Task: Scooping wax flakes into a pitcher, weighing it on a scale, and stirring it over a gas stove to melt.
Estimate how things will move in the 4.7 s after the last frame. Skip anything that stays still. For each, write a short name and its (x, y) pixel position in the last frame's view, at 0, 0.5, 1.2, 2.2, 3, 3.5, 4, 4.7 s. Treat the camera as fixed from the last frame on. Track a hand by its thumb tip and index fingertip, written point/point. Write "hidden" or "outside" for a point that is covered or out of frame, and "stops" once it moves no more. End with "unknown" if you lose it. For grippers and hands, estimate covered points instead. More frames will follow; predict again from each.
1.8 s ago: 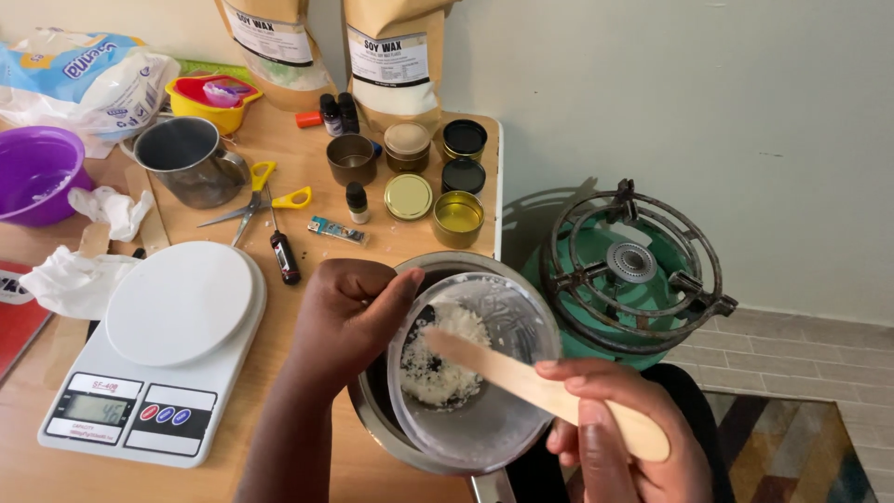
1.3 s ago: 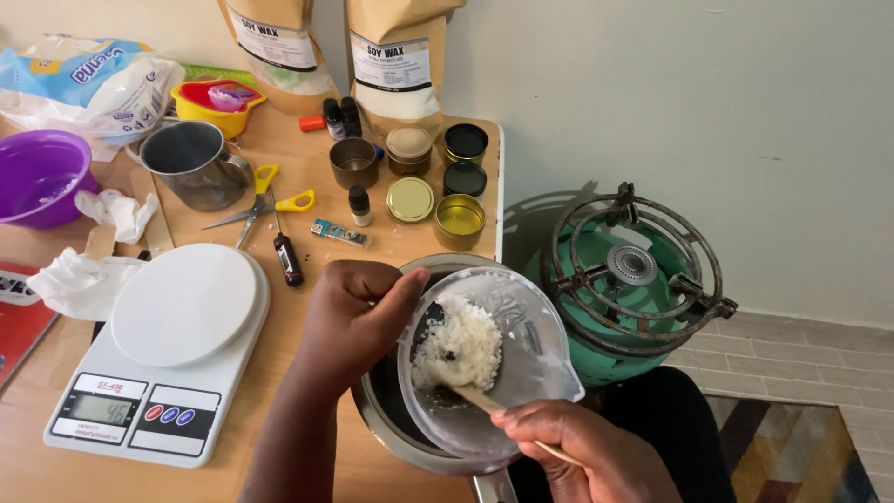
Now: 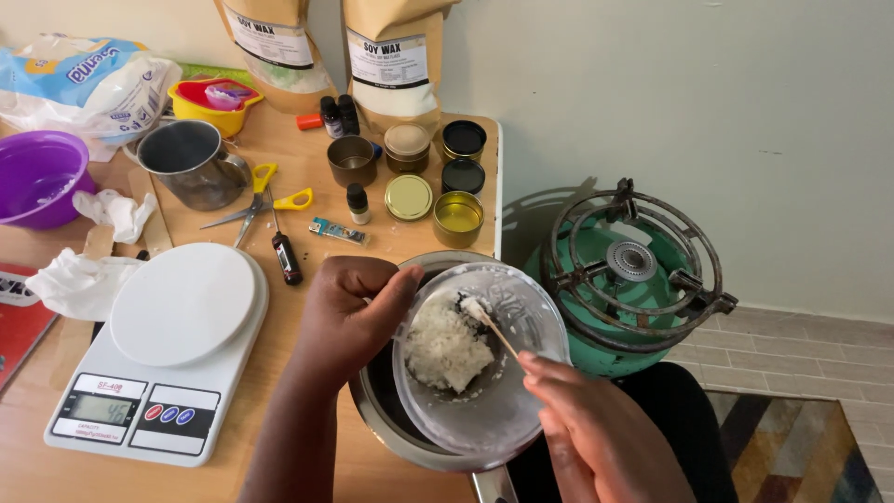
clear plastic pitcher with wax flakes: (479, 359) (483, 379) (490, 383) (490, 366) (497, 371) (489, 367) (492, 359) (489, 367)
flat wooden stirring stick: (520, 359) (482, 418) (525, 376) (582, 385) (475, 413) (561, 404) (511, 414) (557, 410)
left hand: (419, 272)/(363, 311) (425, 276)/(368, 318) (440, 287)/(380, 329) (428, 280)/(375, 326) (433, 282)/(377, 327) (430, 279)/(377, 324) (425, 277)/(368, 322) (426, 276)/(368, 317)
right hand: (551, 426)/(527, 380) (493, 496)/(490, 475) (547, 409)/(509, 391) (623, 392)/(606, 384) outside/(478, 492) (597, 443)/(562, 430) (516, 473)/(509, 447) (563, 478)/(556, 453)

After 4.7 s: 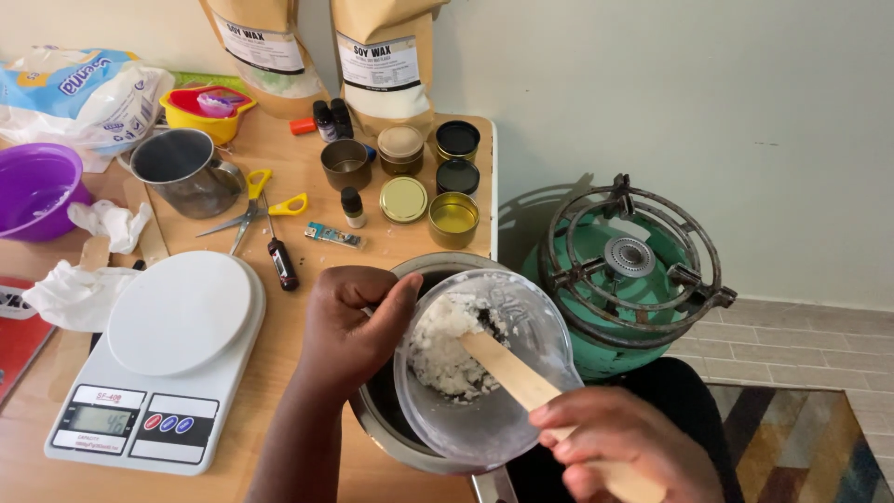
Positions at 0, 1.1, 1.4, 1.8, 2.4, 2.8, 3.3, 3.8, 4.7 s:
clear plastic pitcher with wax flakes: (483, 367) (483, 369) (480, 361) (478, 373) (484, 387) (486, 383) (485, 374) (496, 364) (489, 373)
flat wooden stirring stick: (552, 409) (517, 383) (514, 391) (560, 393) (500, 408) (556, 405) (529, 408) (524, 418) (538, 403)
left hand: (418, 278)/(361, 321) (418, 280)/(364, 327) (408, 275)/(362, 328) (416, 280)/(358, 326) (428, 291)/(370, 334) (432, 291)/(376, 336) (424, 286)/(363, 328) (433, 289)/(374, 326) (431, 288)/(371, 325)
right hand: (559, 477)/(551, 452) (535, 428)/(523, 421) (532, 434)/(523, 428) (567, 433)/(559, 422) (505, 462)/(492, 438) (581, 436)/(556, 407) (560, 425)/(528, 398) (511, 478)/(507, 447) (543, 448)/(529, 428)

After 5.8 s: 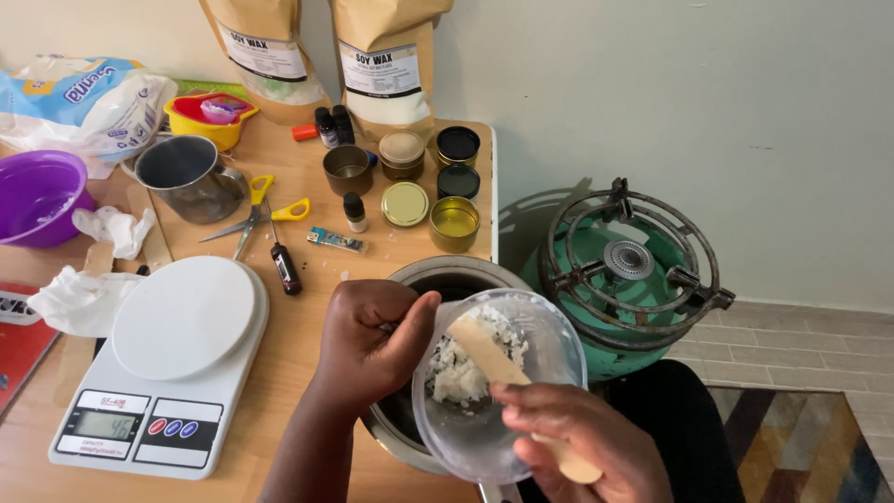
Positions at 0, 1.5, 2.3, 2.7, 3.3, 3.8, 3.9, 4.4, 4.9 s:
clear plastic pitcher with wax flakes: (497, 384) (487, 375) (491, 389) (497, 374) (504, 367) (506, 379) (501, 381) (498, 377) (490, 394)
flat wooden stirring stick: (522, 395) (581, 417) (501, 427) (521, 421) (539, 405) (506, 418) (507, 434) (585, 394) (550, 414)
right hand: (521, 446)/(507, 426) (584, 429)/(557, 418) (549, 492)/(518, 455) (546, 472)/(514, 438) (525, 439)/(533, 434) (536, 484)/(506, 475) (547, 502)/outside (624, 427)/(588, 409) (572, 444)/(544, 423)

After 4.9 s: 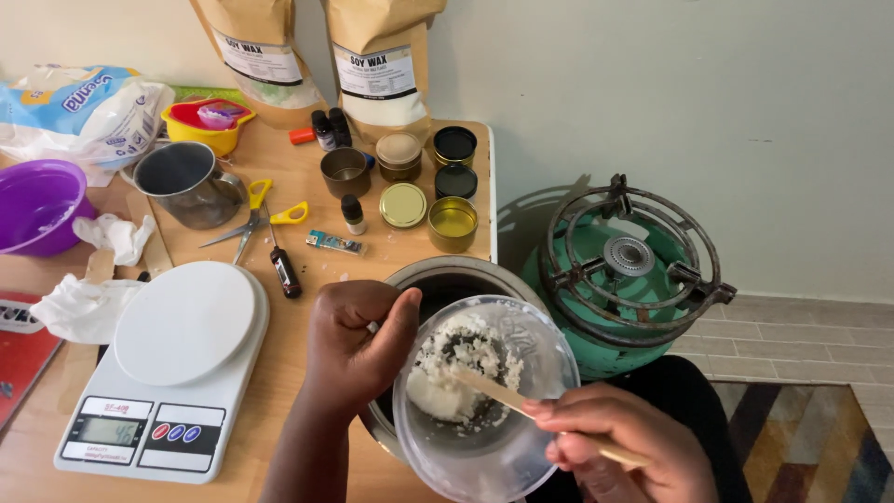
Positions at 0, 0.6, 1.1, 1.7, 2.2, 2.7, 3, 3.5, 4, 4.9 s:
clear plastic pitcher with wax flakes: (485, 395) (491, 376) (491, 375) (489, 372) (491, 384) (489, 379) (484, 377) (493, 391) (490, 387) (487, 375)
flat wooden stirring stick: (545, 415) (534, 433) (522, 405) (552, 398) (519, 401) (526, 400) (570, 417) (574, 419) (490, 435) (587, 417)
left hand: (416, 293)/(368, 344) (422, 292)/(370, 342) (424, 297)/(365, 341) (417, 289)/(367, 337) (422, 295)/(368, 342) (416, 294)/(366, 340) (409, 288)/(362, 340) (433, 304)/(376, 350) (422, 299)/(367, 342) (419, 295)/(368, 341)
right hand: (567, 444)/(540, 424) (560, 463)/(529, 442) (541, 443)/(515, 419) (566, 483)/(556, 420) (512, 461)/(508, 429) (528, 474)/(525, 446) (564, 440)/(549, 412) (570, 456)/(551, 407) outside/(506, 500) (606, 449)/(576, 421)

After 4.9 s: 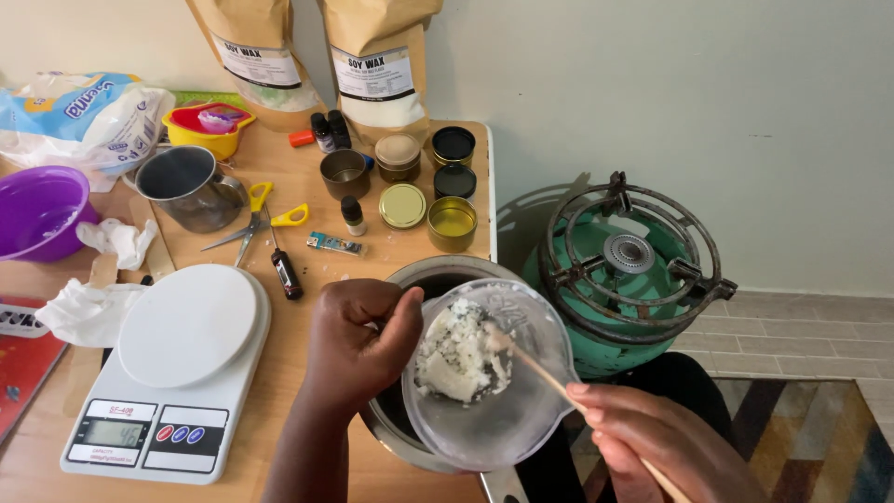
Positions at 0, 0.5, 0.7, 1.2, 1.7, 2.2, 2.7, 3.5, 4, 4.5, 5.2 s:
clear plastic pitcher with wax flakes: (487, 373) (493, 372) (492, 383) (496, 374) (488, 385) (486, 394) (490, 391) (494, 387) (489, 372) (495, 367) (490, 386)
flat wooden stirring stick: (587, 414) (545, 430) (510, 435) (505, 404) (556, 393) (478, 418) (550, 429) (578, 393) (575, 415) (555, 390) (505, 421)
left hand: (419, 294)/(369, 340) (422, 294)/(373, 341) (427, 297)/(372, 339) (427, 295)/(371, 340) (425, 298)/(371, 343) (418, 300)/(369, 347) (426, 299)/(374, 347) (412, 283)/(375, 339) (399, 275)/(360, 336) (418, 284)/(369, 327) (417, 295)/(369, 345)
right hand: (606, 445)/(576, 417) (559, 479)/(542, 435) (527, 486)/(494, 453) (524, 468)/(516, 441) (568, 410)/(549, 393) (502, 490)/(480, 450) (573, 480)/(553, 443) (593, 403)/(560, 385) (595, 401)/(581, 413) (575, 421)/(571, 424) (527, 498)/(501, 458)

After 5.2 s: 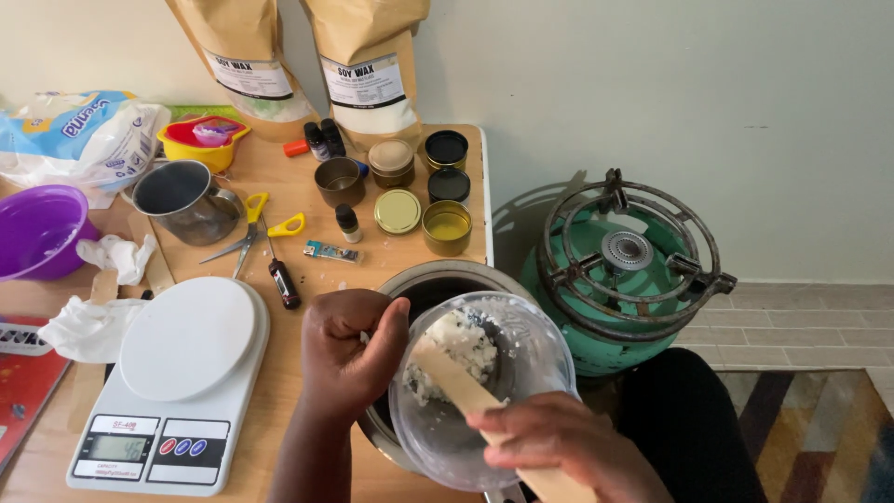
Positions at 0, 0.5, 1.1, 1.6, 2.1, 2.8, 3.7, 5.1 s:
clear plastic pitcher with wax flakes: (481, 388) (478, 381) (454, 325) (441, 315) (424, 269) (453, 326) (463, 376) (469, 367)
flat wooden stirring stick: (496, 423) (533, 417) (532, 364) (544, 377) (631, 345) (593, 408) (546, 375) (498, 398)
left hand: (405, 301)/(359, 352) (409, 297)/(359, 340) (370, 264)/(333, 310) (346, 255)/(315, 311) (280, 193)/(225, 275) (363, 246)/(335, 297) (410, 284)/(363, 321) (411, 285)/(359, 322)
right hand: (519, 500)/(492, 461) (553, 469)/(540, 454) (551, 385)/(542, 339) (567, 403)/(551, 359) (676, 379)/(623, 276) (611, 415)/(584, 336) (572, 389)/(565, 357) (498, 468)/(491, 414)

